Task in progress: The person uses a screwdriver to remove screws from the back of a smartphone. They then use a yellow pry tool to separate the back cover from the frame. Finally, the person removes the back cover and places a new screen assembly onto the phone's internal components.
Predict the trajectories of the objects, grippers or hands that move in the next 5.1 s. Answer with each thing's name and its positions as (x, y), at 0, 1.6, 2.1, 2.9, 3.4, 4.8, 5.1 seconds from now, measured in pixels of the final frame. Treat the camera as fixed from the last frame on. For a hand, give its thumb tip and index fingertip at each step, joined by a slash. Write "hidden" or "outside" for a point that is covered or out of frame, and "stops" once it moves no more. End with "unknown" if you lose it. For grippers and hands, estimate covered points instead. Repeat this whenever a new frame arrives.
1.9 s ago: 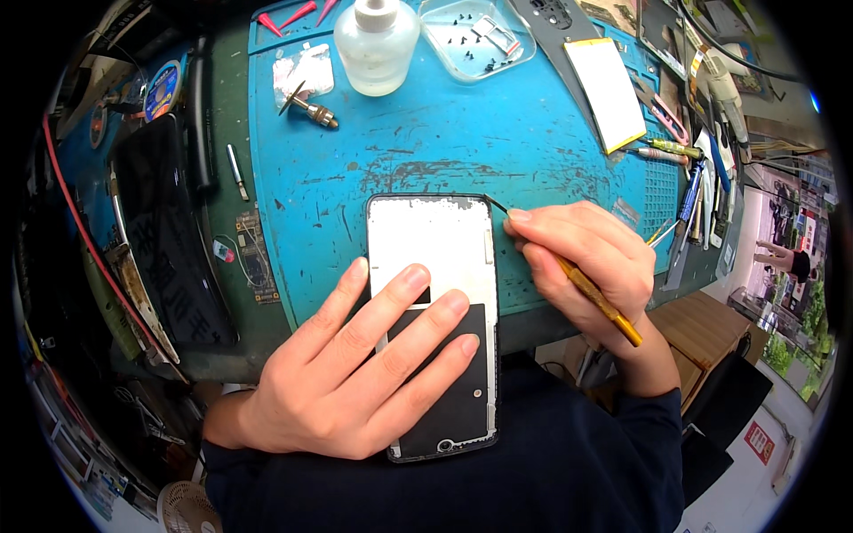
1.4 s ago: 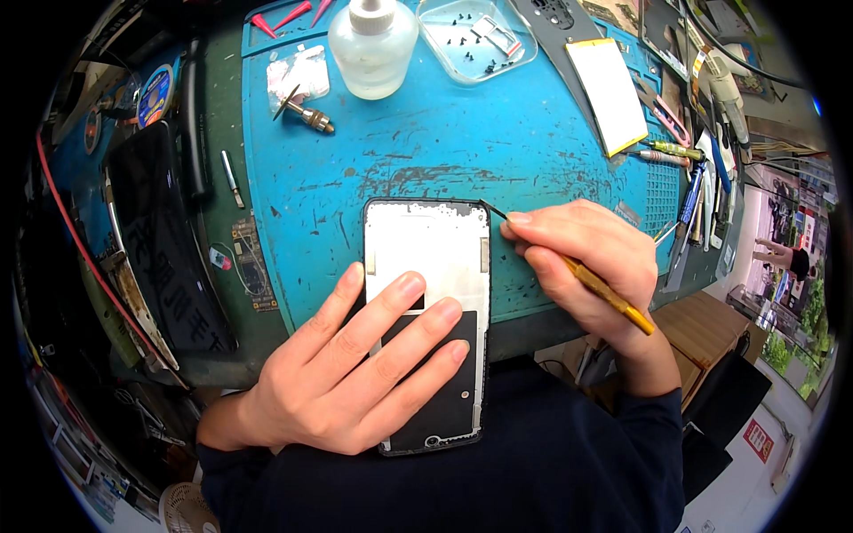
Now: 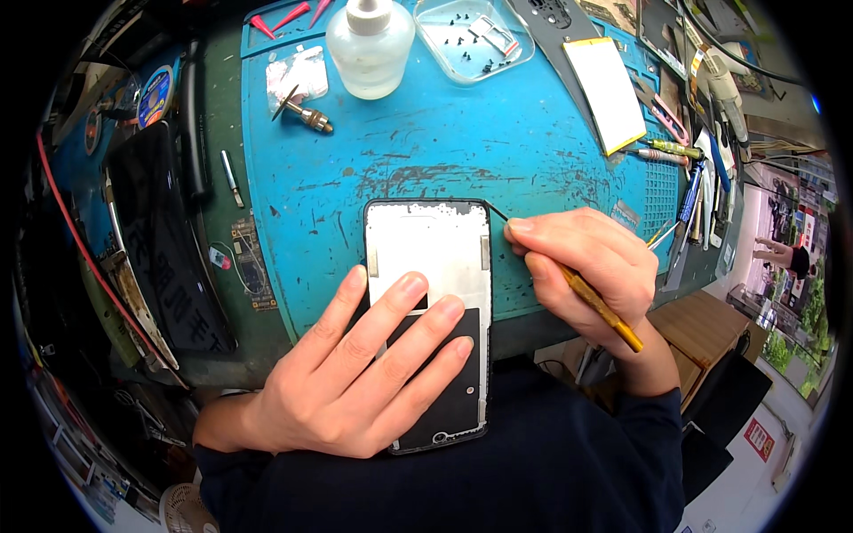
smartphone frame: (429, 326) (432, 327) (431, 326) (414, 313) (400, 309) (406, 302) (396, 305)
gold-handled scraper knife: (569, 276) (557, 285) (560, 281) (588, 260) (548, 303) (523, 240) (507, 227)
left hand: (418, 367)/(442, 332) (422, 365)/(452, 334) (424, 367)/(449, 331) (397, 357)/(425, 326) (376, 355)/(412, 324) (378, 353)/(419, 320) (351, 356)/(396, 318)
right hand: (527, 251)/(516, 227) (522, 247)/(515, 228) (519, 245)/(513, 224) (525, 257)/(517, 224) (509, 269)/(505, 247) (465, 219)/(435, 198) (453, 212)/(424, 191)

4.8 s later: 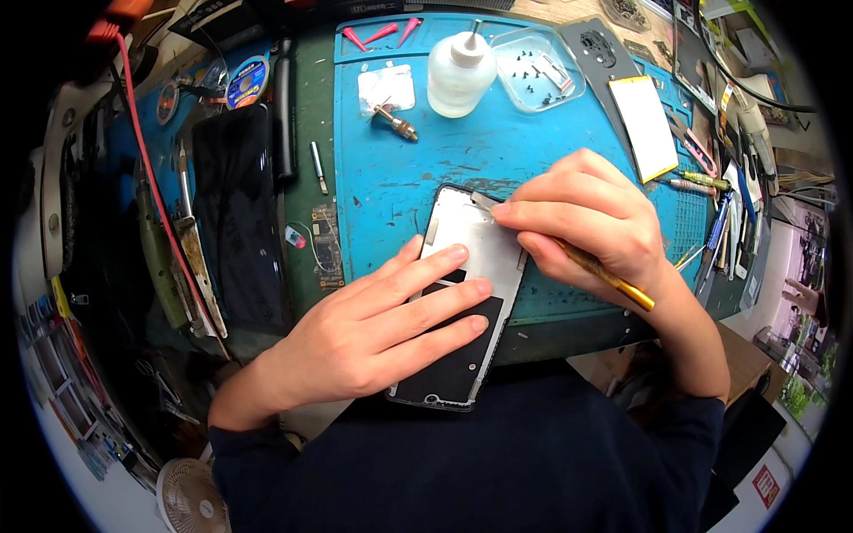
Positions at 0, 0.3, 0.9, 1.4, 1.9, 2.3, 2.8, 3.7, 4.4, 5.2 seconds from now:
smartphone frame: (460, 298) (452, 299) (436, 269) (486, 308) (486, 306) (483, 296) (479, 297) (477, 291) stops
gold-handled scraper knife: (568, 249) (555, 234) (552, 218) (625, 313) (623, 319) (628, 303) (627, 297) (599, 294) (587, 290) (535, 267)
left hand: (428, 343)/(470, 315) (403, 342)/(451, 310) (448, 315)/(452, 228) (461, 348)/(546, 297) (453, 353)/(539, 298) (449, 345)/(533, 300) (472, 341)/(512, 307) (488, 331)/(518, 301) (496, 336)/(525, 308) (497, 340)/(524, 308)
right hand: (519, 229)/(497, 206) (510, 221)/(489, 199) (513, 214)/(497, 191) (602, 297)/(600, 283) (601, 302)/(603, 286) (599, 292)/(596, 278) (597, 290)/(589, 270) (559, 285)/(551, 267) (537, 283)/(525, 262) (487, 261)/(456, 241)

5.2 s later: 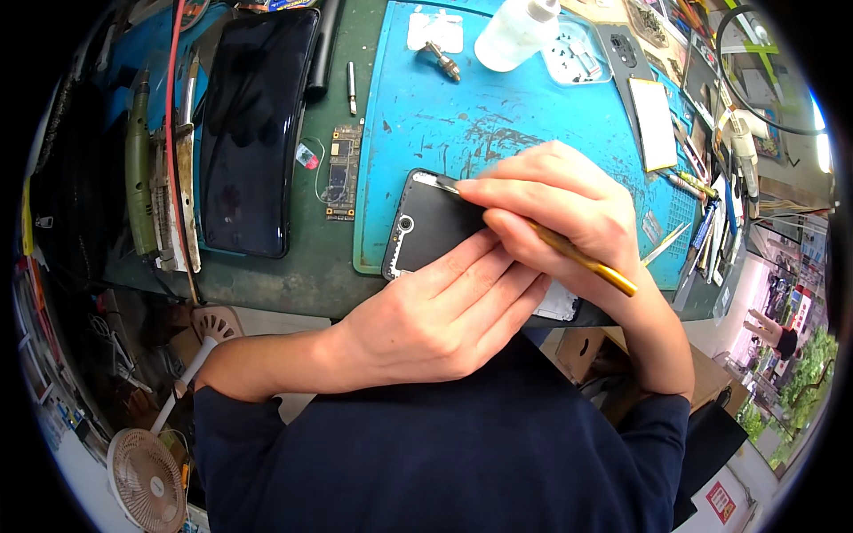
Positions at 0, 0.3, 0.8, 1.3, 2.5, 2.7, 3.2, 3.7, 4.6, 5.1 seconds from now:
smartphone frame: (486, 249) (485, 248) (485, 247) (486, 247) (445, 271) (452, 270) (505, 252) (484, 231) (489, 218) (517, 238)
gold-handled scraper knife: (541, 233) (547, 237) (532, 227) (532, 222) (514, 213) (557, 242) (584, 223) stops
white cleaning brush: hidden hidden hidden hidden hidden hidden (716, 227) (699, 236) (689, 265) (674, 267)
left hand: (496, 304)/(528, 273) (498, 306)/(528, 274) (494, 307)/(531, 272) (494, 309)/(530, 275) (439, 305)/(469, 274) (438, 302)/(461, 274) (471, 270)/(495, 262) (463, 240)/(456, 149) (466, 258)/(521, 168) (469, 278)/(558, 202)
right hand: (502, 216)/(478, 188) (502, 221)/(484, 191) (483, 210)/(457, 179) (476, 206)/(451, 178) (466, 203)/(442, 174) (509, 211)/(495, 185) (699, 246)/(709, 234) (696, 252)/(701, 241) (684, 333)/(709, 305) (651, 319)/(675, 293)

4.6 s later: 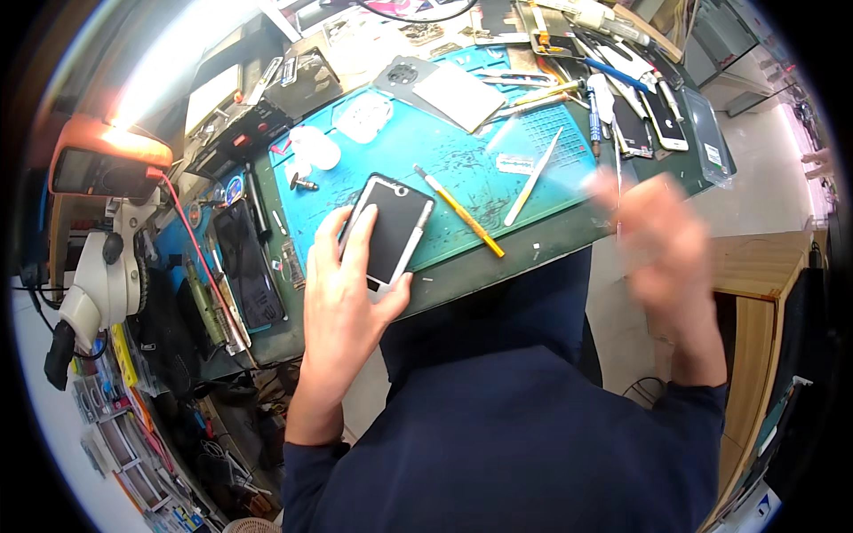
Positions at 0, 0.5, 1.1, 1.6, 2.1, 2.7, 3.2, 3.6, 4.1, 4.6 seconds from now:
smartphone frame: (381, 247) (379, 247) (419, 257) (383, 291) (358, 281) (331, 284) (369, 261) (354, 251) (288, 245) (272, 254)
gold-handled scraper knife: (460, 211) (460, 211) (460, 211) (460, 211) (460, 211) (455, 201) (568, 141) stops
white cleaning brush: (553, 160) (540, 175) (457, 169) (438, 186) (446, 185) (433, 196) (512, 127) (404, 337) (400, 353) (419, 288)
left hand: (394, 279)/(370, 208) (387, 289)/(363, 215) (441, 302)/(390, 214) (378, 269)/(394, 217) (367, 274)/(358, 213) (318, 264)/(303, 218) (301, 224)/(365, 184) (298, 209)/(360, 169) (207, 248)/(252, 166) (196, 272)/(223, 183)
right hand: (629, 218)/(606, 172) (582, 232)/(555, 193) (465, 221)/(466, 222) (484, 241)/(462, 191) (481, 253)/(455, 210) (461, 220)/(475, 204) (547, 163)/(546, 137) (469, 309)/(429, 304) (465, 332)/(432, 322) (465, 335)/(433, 323)

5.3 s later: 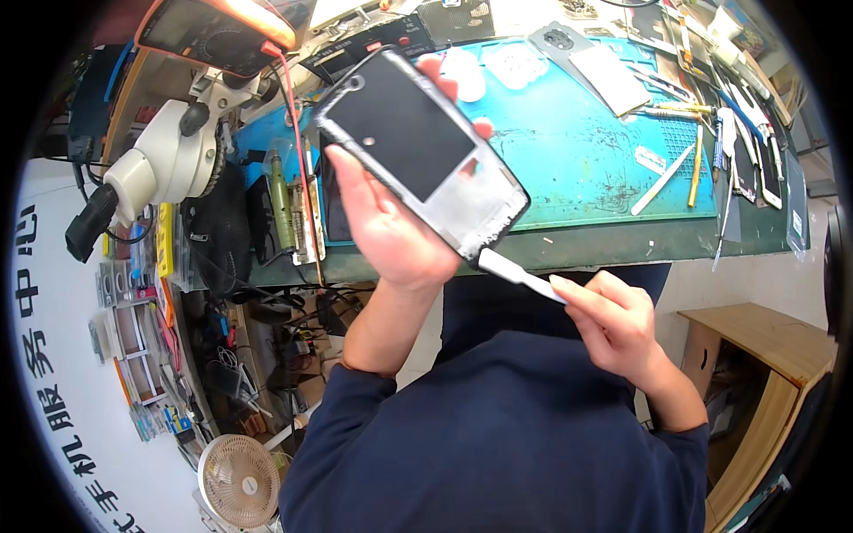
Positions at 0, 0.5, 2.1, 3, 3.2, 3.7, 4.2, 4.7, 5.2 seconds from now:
smartphone frame: (421, 153) (440, 162) (446, 188) (543, 174) stops
white cleaning brush: (526, 278) (489, 248) (726, 180) (746, 176) stops
left hand: (313, 154)/(386, 64) (351, 143)/(414, 71) (324, 185)/(370, 109) (478, 234)/(466, 166) (485, 258)/(501, 208) (632, 356)/(678, 307) (455, 235)/(454, 185) (478, 288)/(494, 218) (489, 247)/(493, 201)
right hand: (568, 308)/(554, 281) (539, 279)/(519, 241) (727, 231)/(738, 198) (720, 218)/(725, 196) (662, 269)/(661, 239) (761, 248)/(779, 236) (789, 144)/(792, 121) (798, 196)/(812, 196) (794, 246)/(803, 246)

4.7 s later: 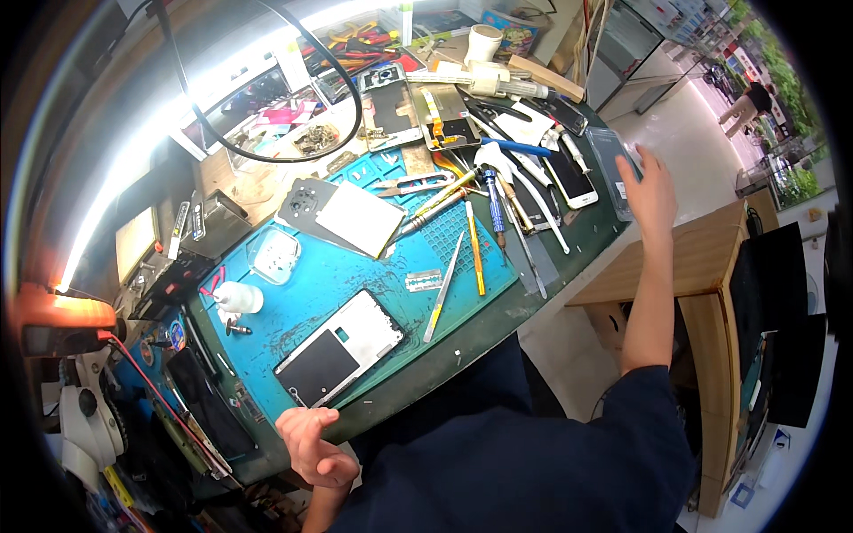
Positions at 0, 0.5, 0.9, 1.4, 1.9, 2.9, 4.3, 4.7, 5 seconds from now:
white battery with yellow edges: (360, 217) (360, 217) (360, 217) (360, 217) (354, 216) (357, 359) (345, 347) stops
screen in clear plastic bag: (613, 171) (625, 178) (615, 172) (611, 172) (603, 188) (603, 188) (603, 188) (603, 188) (611, 174)
left hand: (331, 469)/(316, 412) (323, 435)/(308, 398) (324, 385)/(278, 344) (342, 368)/(332, 337) (313, 323)/(311, 297) (308, 375)/(334, 324) (311, 389)/(283, 368) (301, 393)/(278, 374) (291, 477)/(303, 424)
right hand: (619, 160)/(637, 146) (637, 199)/(649, 186) (637, 190)/(637, 180) (635, 193)/(642, 176) (366, 223)/(380, 190) (404, 346)/(372, 334) (395, 354)/(350, 331) (495, 228)/(497, 206) (611, 179)/(634, 154)

